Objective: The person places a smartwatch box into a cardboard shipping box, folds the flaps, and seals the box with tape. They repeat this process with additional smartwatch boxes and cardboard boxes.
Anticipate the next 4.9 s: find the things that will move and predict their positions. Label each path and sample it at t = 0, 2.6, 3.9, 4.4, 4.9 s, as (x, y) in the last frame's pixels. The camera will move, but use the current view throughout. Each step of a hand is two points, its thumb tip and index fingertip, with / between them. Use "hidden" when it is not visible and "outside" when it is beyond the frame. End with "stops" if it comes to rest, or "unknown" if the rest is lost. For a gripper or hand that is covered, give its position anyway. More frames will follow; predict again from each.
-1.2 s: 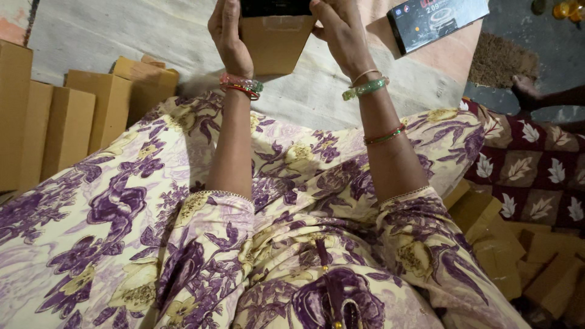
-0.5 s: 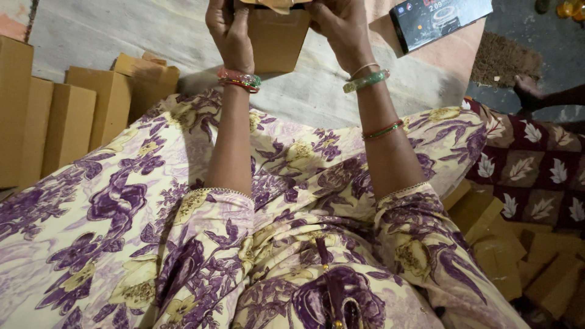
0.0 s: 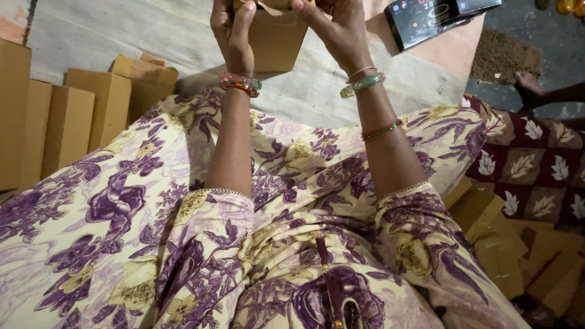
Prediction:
brown cardboard shipping box: (274, 35) (285, 27) (284, 29) (277, 34) (281, 33)
left hand: (250, 7)/outside outside outside (285, 6)/outside outside
right hand: (304, 7)/(311, 6) outside outside (291, 5)/outside (291, 12)/outside

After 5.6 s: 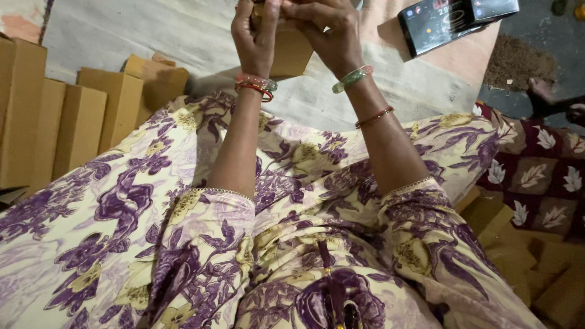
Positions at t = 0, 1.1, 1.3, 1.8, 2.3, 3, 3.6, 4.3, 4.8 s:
brown cardboard shipping box: (289, 41) (324, 54) (325, 54) (324, 57) (323, 59) (329, 55) (318, 52) (318, 31) (316, 28)
left hand: (272, 2)/(270, 2) (289, 67)/(278, 71) (290, 67)/(277, 66) (289, 69)/(281, 65) (284, 72)/(281, 72) (263, 37)/(266, 71) (293, 74)/(278, 65) (272, 44)/(262, 31) (285, 51)/(271, 38)
right hand: (294, 19)/(291, 4) (367, 34)/(373, 26) (371, 31)/(374, 29) (369, 41)/(373, 32) (370, 52)/(371, 41) (274, 87)/(278, 54) (333, 41)/(378, 9) (314, 50)/(339, 17) (331, 31)/(368, 5)

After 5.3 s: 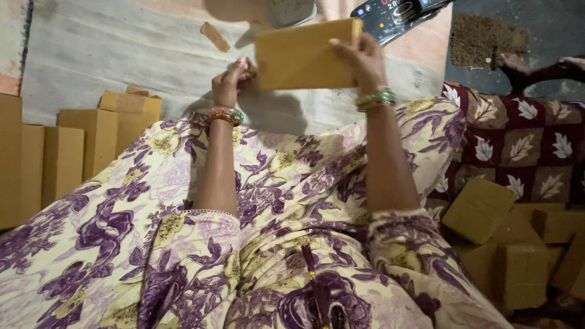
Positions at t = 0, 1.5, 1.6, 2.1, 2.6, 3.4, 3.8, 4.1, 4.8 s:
brown cardboard shipping box: (306, 55) (495, 198) stops
black smartwatch box: (396, 16) (401, 5) (402, 6) (349, 60) (276, 75) (292, 57) (314, 55) (303, 62) (299, 65)
white tray with smartwatch: hidden hidden hidden hidden hidden (279, 82) (267, 71) (210, 34) (189, 24)
left hand: (243, 61)/(246, 72) (251, 80)/(251, 78) (251, 80)/(251, 79) (252, 74)/(251, 74) (263, 80)/(270, 72) (263, 86)/(268, 74) (249, 74)/(248, 70) (189, 42)/(185, 38) (163, 24)/(154, 15)
right hand: (334, 42)/(342, 39) outside/(420, 0) (361, 4)/(420, 2) (327, 84)/(370, 46) (293, 111)/(283, 73) (310, 96)/(302, 58) (336, 78)/(325, 52) (330, 82)/(314, 59) (327, 84)/(308, 62)

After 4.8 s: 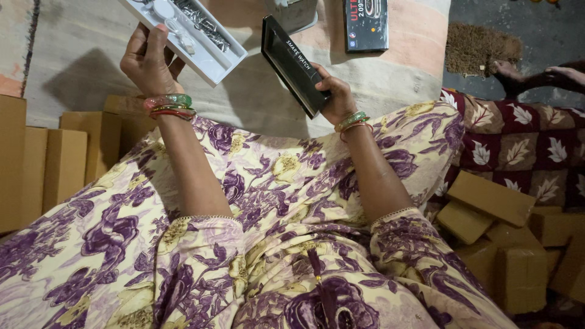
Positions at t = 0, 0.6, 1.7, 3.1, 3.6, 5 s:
black smartwatch box: (295, 67) (278, 57) (262, 79) (284, 52) (308, 61) (345, 22)
white tray with smartwatch: (187, 27) (249, 71) hidden hidden hidden hidden
brown cardboard shipping box: hidden hidden hidden hidden (220, 47) (261, 63)
left hand: (162, 27)/(153, 18) (235, 70)/(230, 69) (252, 77)/(247, 75) unknown
right hand: (323, 85)/(304, 64) (288, 105)/(291, 63) (269, 125)/(269, 85) (313, 69)/(315, 67) (339, 60)/(338, 58) (407, 46)/(417, 24)

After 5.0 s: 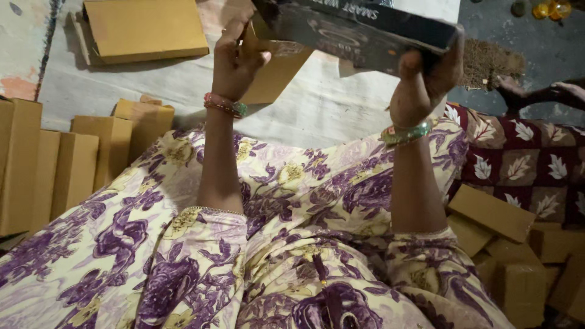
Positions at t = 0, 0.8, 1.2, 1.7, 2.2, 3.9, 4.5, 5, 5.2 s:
black smartwatch box: (356, 32) (329, 34) (269, 41) (255, 37) hidden hidden hidden hidden hidden
brown cardboard shipping box: (272, 69) (280, 67) (264, 62) (256, 64) (252, 63) (257, 64) stops
left hand: (266, 53)/(258, 20) (286, 68)/(286, 21) (253, 60)/(251, 22) (223, 32)/(211, 19) (228, 38)/(227, 23) (248, 36)/(234, 42) (247, 33)/(235, 40) (249, 37)/(244, 36) (244, 33)/(243, 31)
right hand: (416, 56)/(426, 35) (353, 28)/(358, 15) (307, 37)/outside (282, 39)/(290, 6) (276, 36)/(269, 15) unknown

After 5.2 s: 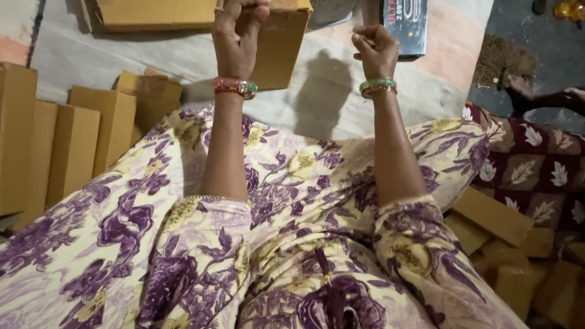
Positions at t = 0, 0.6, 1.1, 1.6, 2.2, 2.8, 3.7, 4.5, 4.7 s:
brown cardboard shipping box: (278, 44) (273, 45) (273, 47) (275, 45) (274, 49) (278, 42) (297, 57) stops
left hand: (263, 7)/(262, 5) (274, 17)/outside (282, 20)/(267, 2) (272, 4)/(260, 3) (252, 9)/(248, 0) (290, 27)/(270, 1) (273, 61)/(250, 48) (269, 58)/(245, 42) (268, 60)/(244, 43)
right hand: (356, 32)/(360, 29) (298, 18)/(301, 10) (284, 7)/(289, 2) (285, 9)/outside (264, 28)/(260, 13) (292, 27)/(288, 0) (342, 56)/(349, 46) (317, 48)/(349, 38) (333, 43)/(345, 40)

